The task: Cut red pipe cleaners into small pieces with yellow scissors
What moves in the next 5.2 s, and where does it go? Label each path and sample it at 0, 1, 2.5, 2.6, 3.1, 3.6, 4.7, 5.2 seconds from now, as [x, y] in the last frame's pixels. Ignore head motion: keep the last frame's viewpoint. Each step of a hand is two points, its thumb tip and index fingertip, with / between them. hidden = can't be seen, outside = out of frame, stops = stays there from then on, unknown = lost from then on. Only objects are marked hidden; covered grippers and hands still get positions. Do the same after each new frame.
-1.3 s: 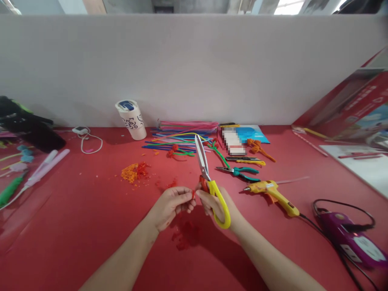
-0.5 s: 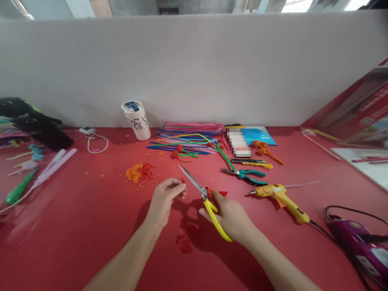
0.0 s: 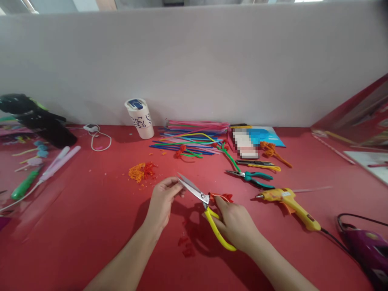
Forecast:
yellow-handled scissors: [207, 205] [207, 205] [214, 195] [214, 200] [206, 205] [207, 205] [210, 202] [222, 190]
short red pipe cleaner piece: [180, 180] [179, 180] [194, 190] [189, 185] [180, 179] [179, 179] [188, 183] [206, 206]
left hand: [183, 184]/[183, 184] [182, 183]/[184, 183] [196, 195]/[197, 194] [191, 189]/[191, 188] [182, 184]/[183, 185] [182, 184]/[182, 186] [188, 186]/[190, 188] [205, 205]/[209, 211]
right hand: [209, 212]/[217, 211] [209, 213]/[217, 211] [207, 205]/[216, 206] [208, 208]/[217, 206] [208, 211]/[215, 210] [207, 213]/[215, 211] [206, 210]/[215, 215] [209, 199]/[210, 203]

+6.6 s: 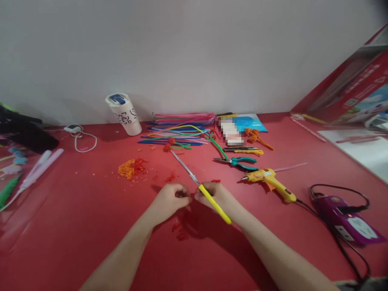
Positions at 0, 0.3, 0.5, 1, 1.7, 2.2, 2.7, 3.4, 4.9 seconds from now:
yellow-handled scissors: [199, 186] [202, 184] [203, 182] [201, 184] [195, 192] stops
short red pipe cleaner piece: [190, 195] [194, 194] [194, 193] [196, 193] [167, 170] [166, 169] [166, 169] [165, 168] [168, 171]
left hand: [189, 200]/[189, 201] [193, 199]/[191, 195] [189, 194]/[190, 190] [193, 196]/[196, 197] [170, 174]/[170, 174] stops

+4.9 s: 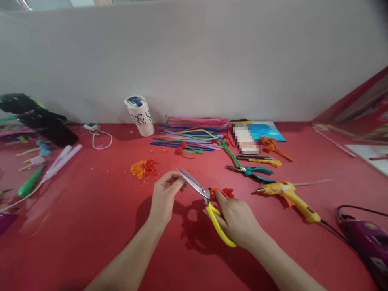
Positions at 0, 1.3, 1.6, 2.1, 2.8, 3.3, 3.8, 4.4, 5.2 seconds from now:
yellow-handled scissors: [207, 201] [208, 201] [208, 201] [221, 183] [219, 184] [214, 200] [205, 203] stops
short red pipe cleaner piece: [182, 175] [180, 175] [179, 173] [206, 195] [208, 198] [191, 182] [179, 176] stops
left hand: [183, 180]/[184, 179] [182, 178]/[182, 178] [181, 178]/[181, 178] [206, 198]/[207, 201] [205, 200]/[204, 201] [193, 187]/[190, 186] [181, 181]/[181, 181] stops
right hand: [208, 207]/[216, 204] [207, 209]/[217, 205] [208, 208]/[220, 207] [209, 192]/[209, 194] [212, 198]/[215, 200] [209, 210]/[218, 206] [206, 209]/[213, 204] [207, 209]/[215, 207] [206, 209]/[215, 208]

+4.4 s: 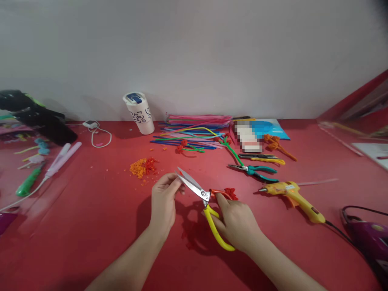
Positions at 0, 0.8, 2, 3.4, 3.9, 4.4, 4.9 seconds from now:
yellow-handled scissors: [207, 203] [206, 203] [218, 190] [209, 203] [211, 200] [223, 188] [220, 184]
short red pipe cleaner piece: [179, 175] [179, 175] [209, 200] [181, 176] [184, 176] [206, 194] [206, 196]
left hand: [181, 180]/[181, 179] [181, 179]/[182, 179] [212, 205]/[211, 204] [184, 180]/[184, 181] [185, 179]/[184, 181] [203, 198]/[204, 199] [204, 200]/[205, 204]
right hand: [209, 210]/[217, 207] [207, 210]/[217, 208] [213, 202]/[217, 204] [208, 210]/[218, 207] [210, 206]/[221, 208] [212, 199]/[212, 196] [213, 198]/[216, 199]

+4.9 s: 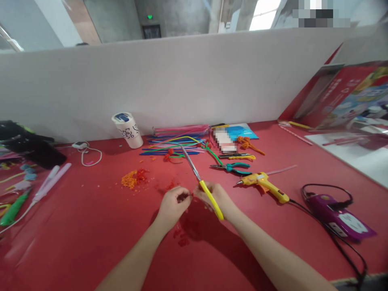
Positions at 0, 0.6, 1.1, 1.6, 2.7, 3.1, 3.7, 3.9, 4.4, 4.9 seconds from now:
yellow-handled scissors: [201, 181] [209, 177] [209, 180] [207, 183] [193, 198] [193, 198] [193, 198] [195, 195] [205, 182] [210, 179]
short red pipe cleaner piece: [191, 193] [196, 193] [196, 195] [196, 195] [164, 179] [164, 178] [164, 177] [166, 177] [194, 195] hidden
left hand: [190, 197]/[191, 200] [193, 197]/[195, 202] [196, 199]/[196, 202] [196, 200]/[196, 201] [167, 182]/[169, 182] [167, 181]/[168, 182] [166, 181]/[168, 182] [168, 181]/[169, 182] [193, 199]/[195, 202] [192, 196]/[193, 200]
right hand: [196, 194]/[199, 194] [198, 189]/[201, 193] [199, 191]/[200, 194] [197, 192]/[199, 196] [194, 203]/[202, 200] [196, 203]/[203, 201] [196, 202]/[204, 202] [195, 200]/[204, 203] [198, 193]/[199, 195] [204, 187]/[205, 191]

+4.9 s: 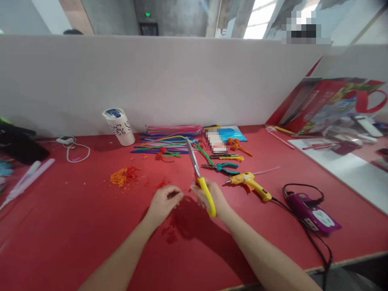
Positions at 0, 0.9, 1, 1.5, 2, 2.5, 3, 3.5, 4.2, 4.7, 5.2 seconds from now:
yellow-handled scissors: [200, 177] [203, 171] [202, 172] [210, 169] [191, 185] [190, 187] [187, 194] [186, 198] [186, 198] [186, 197] [193, 179]
short red pipe cleaner piece: hidden hidden hidden hidden [184, 193] [183, 192] [161, 174] [158, 175] [157, 174] [156, 173] [184, 192]
left hand: [182, 194]/[183, 197] [188, 217]/[190, 216] [189, 218]/[190, 220] [181, 196]/[182, 195] [187, 198]/[184, 191] [183, 194]/[182, 195] [162, 178]/[162, 179] [160, 178]/[161, 178] [160, 178]/[161, 178] [160, 177]/[161, 177] [182, 193]/[184, 196]
right hand: [193, 185]/[195, 189] [207, 181]/[208, 183] [205, 181]/[208, 183] [208, 179]/[209, 180] [189, 197]/[190, 198] [186, 197]/[193, 197] [187, 200]/[194, 197] [186, 202]/[194, 198] [187, 203]/[195, 201] [188, 202]/[196, 201] [184, 188]/[186, 189]

